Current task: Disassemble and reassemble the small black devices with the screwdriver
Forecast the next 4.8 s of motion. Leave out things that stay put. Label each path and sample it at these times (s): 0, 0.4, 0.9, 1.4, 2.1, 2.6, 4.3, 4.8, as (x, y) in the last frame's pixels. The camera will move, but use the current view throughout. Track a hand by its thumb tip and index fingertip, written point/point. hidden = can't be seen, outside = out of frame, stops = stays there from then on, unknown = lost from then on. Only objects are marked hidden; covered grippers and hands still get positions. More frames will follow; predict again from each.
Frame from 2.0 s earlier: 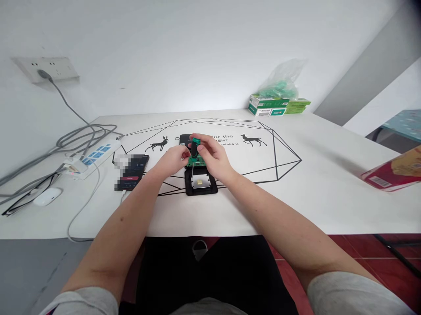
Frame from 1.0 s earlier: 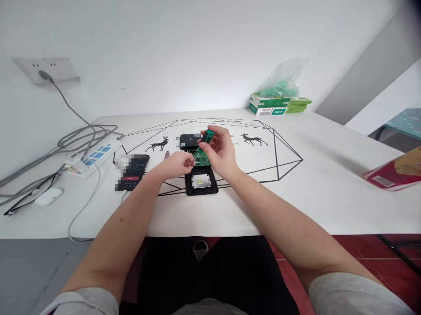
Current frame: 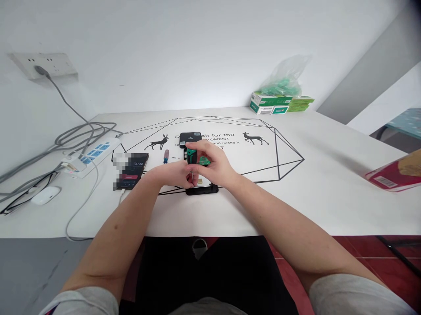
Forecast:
left hand: (188, 187)/(195, 188) (186, 186)/(195, 189) (174, 162)/(175, 162) (169, 158)/(172, 158) (172, 155)/(172, 157) (181, 151)/(178, 159) (193, 160)/(197, 161) (195, 164)/(198, 165)
right hand: (188, 166)/(183, 148) (195, 157)/(189, 149) (191, 159)/(193, 148) (202, 149)/(190, 146) (194, 154)/(195, 146) (203, 149)/(190, 143) (190, 156)/(201, 147) (193, 155)/(191, 148)

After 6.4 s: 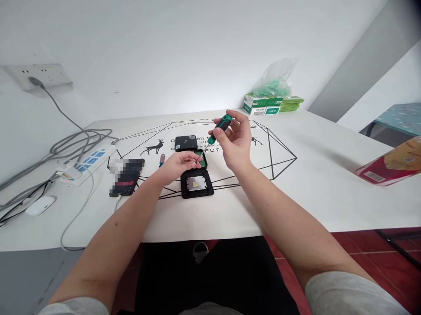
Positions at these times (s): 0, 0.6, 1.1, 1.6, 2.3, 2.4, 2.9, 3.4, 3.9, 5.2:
green and black screwdriver: (216, 133) (213, 136) (205, 152) (207, 153) (207, 156) (208, 156) (207, 156) (207, 156) (204, 157) (208, 157)
left hand: (199, 166)/(200, 162) (205, 174)/(204, 169) (203, 182)/(208, 178) (202, 183)/(208, 180) (192, 169)/(195, 166) (189, 166)/(189, 157) (178, 164)/(180, 156) (185, 180)/(181, 162) (185, 178)/(181, 163) (185, 178)/(178, 170)
right hand: (215, 133)/(224, 112) (212, 136)/(216, 118) (199, 154)/(202, 138) (197, 156)/(207, 140) (204, 144)/(213, 142) (202, 146)/(212, 142) (210, 140)/(205, 143) (200, 146)/(213, 143) (206, 145)/(198, 144) (200, 147)/(209, 144)

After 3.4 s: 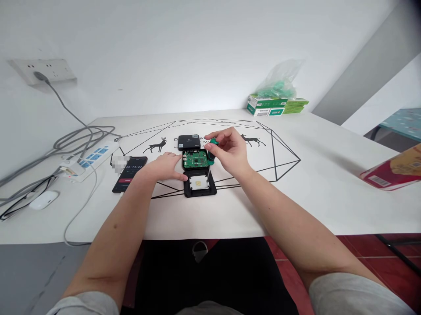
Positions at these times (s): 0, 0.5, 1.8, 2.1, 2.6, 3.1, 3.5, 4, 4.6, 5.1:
green and black screwdriver: (211, 155) (209, 157) (213, 156) (212, 157) (209, 156) (212, 155) (211, 156) (209, 156) (215, 156) (225, 155)
left hand: (187, 179)/(184, 161) (188, 177)/(184, 162) (187, 177)/(181, 169) (187, 177)/(181, 169) (187, 177)/(181, 169) (187, 177)/(181, 169) (187, 177)/(180, 169) (187, 177)/(181, 168) (186, 177)/(182, 168) (202, 190)/(200, 183)
right hand: (205, 145)/(218, 143) (212, 144)/(203, 143) (204, 146)/(214, 144) (207, 147)/(210, 144) (203, 148)/(202, 142) (212, 142)/(212, 142) (207, 146)/(208, 146) (209, 146)/(207, 142) (203, 150)/(212, 143) (221, 151)/(221, 143)

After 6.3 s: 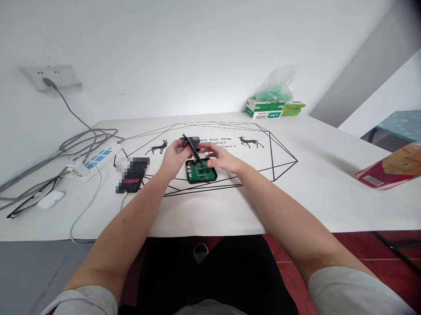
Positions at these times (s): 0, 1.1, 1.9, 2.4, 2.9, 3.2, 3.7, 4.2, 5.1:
black device cover with metal plate and label: (193, 151) (200, 169) stops
left hand: (195, 146)/(188, 146) (194, 182)/(197, 165) (191, 180)/(190, 162) (190, 180)/(190, 164) (190, 180)/(191, 167) (183, 163)/(185, 159) (176, 160)/(179, 165) (175, 158)/(177, 162) (188, 158)/(189, 163)
right hand: (203, 165)/(196, 148) (206, 184)/(193, 161) (210, 174)/(205, 159) (209, 174)/(204, 160) (209, 175)/(204, 161) stops

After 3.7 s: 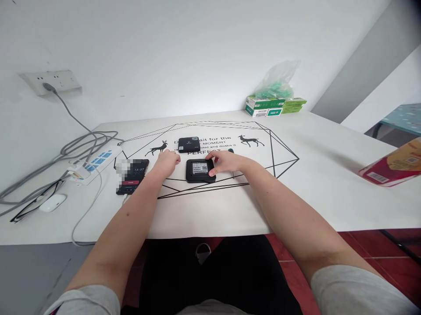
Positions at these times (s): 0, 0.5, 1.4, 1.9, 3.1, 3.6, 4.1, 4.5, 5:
left hand: (177, 161)/(179, 166) (175, 158)/(177, 163) (188, 158)/(189, 163) (185, 157)/(187, 162) (189, 174)/(189, 177) (172, 160)/(178, 160) (171, 160)/(172, 163) stops

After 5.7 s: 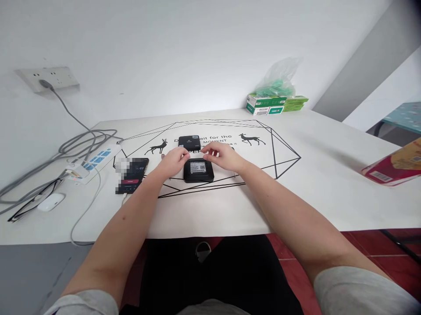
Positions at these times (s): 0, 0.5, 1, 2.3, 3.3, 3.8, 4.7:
green and black screwdriver: (233, 153) (233, 153) (233, 153) hidden (217, 139) (216, 143) (216, 144)
left hand: (187, 154)/(187, 159) (196, 154)/(195, 160) (174, 163)/(188, 160) (188, 164)/(191, 159) (199, 190)/(195, 157) (199, 190)/(194, 158) (201, 190)/(191, 158)
right hand: (203, 157)/(200, 155) (200, 157)/(198, 159) (206, 156)/(204, 158) (215, 153)/(213, 156) (214, 139)/(216, 122) (219, 132)/(216, 128) (216, 136)/(214, 130)

